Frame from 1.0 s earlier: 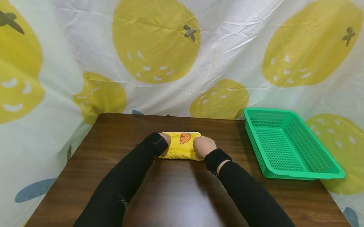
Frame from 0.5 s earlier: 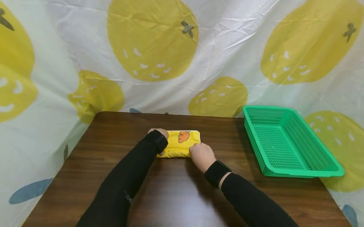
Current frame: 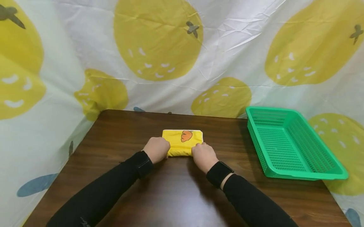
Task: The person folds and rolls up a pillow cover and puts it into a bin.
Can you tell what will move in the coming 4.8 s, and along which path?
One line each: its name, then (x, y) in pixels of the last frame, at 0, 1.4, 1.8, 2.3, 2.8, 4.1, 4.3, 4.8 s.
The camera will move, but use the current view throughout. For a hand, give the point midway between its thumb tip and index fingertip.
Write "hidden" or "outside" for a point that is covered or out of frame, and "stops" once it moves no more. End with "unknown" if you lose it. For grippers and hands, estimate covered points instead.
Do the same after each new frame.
yellow patterned pillow cover: (182, 143) (183, 143) (183, 144) (182, 143) (184, 143) (184, 143) (184, 144) (180, 151)
right hand: (192, 149) (193, 149) (195, 148) (195, 147) (195, 147) (194, 146) (193, 146) (192, 157)

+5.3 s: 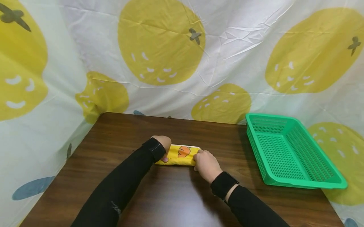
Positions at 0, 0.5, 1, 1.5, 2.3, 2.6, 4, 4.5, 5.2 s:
right hand: (192, 163) (191, 160) (192, 155) (192, 155) (191, 155) (190, 155) (192, 159) (193, 155) (193, 156)

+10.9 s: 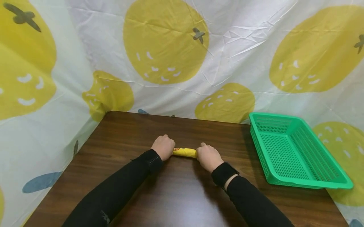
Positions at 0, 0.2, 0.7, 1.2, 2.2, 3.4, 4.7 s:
yellow patterned pillow cover: (184, 153) (183, 153) (182, 154) (182, 153) (185, 154) (180, 159) (244, 116)
left hand: (169, 147) (169, 149) (169, 151) (169, 151) (171, 154) (173, 157) (168, 155)
right hand: (195, 153) (194, 153) (195, 151) (194, 149) (195, 150) (184, 154) (237, 122)

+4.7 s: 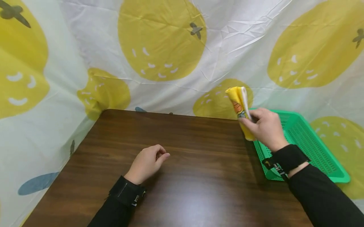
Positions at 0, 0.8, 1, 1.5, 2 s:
yellow patterned pillow cover: (242, 113) (275, 141) (270, 146) (268, 151) (268, 152)
left hand: (166, 152) (166, 160) stops
right hand: (235, 119) (265, 141) (261, 145) (260, 150) (261, 151)

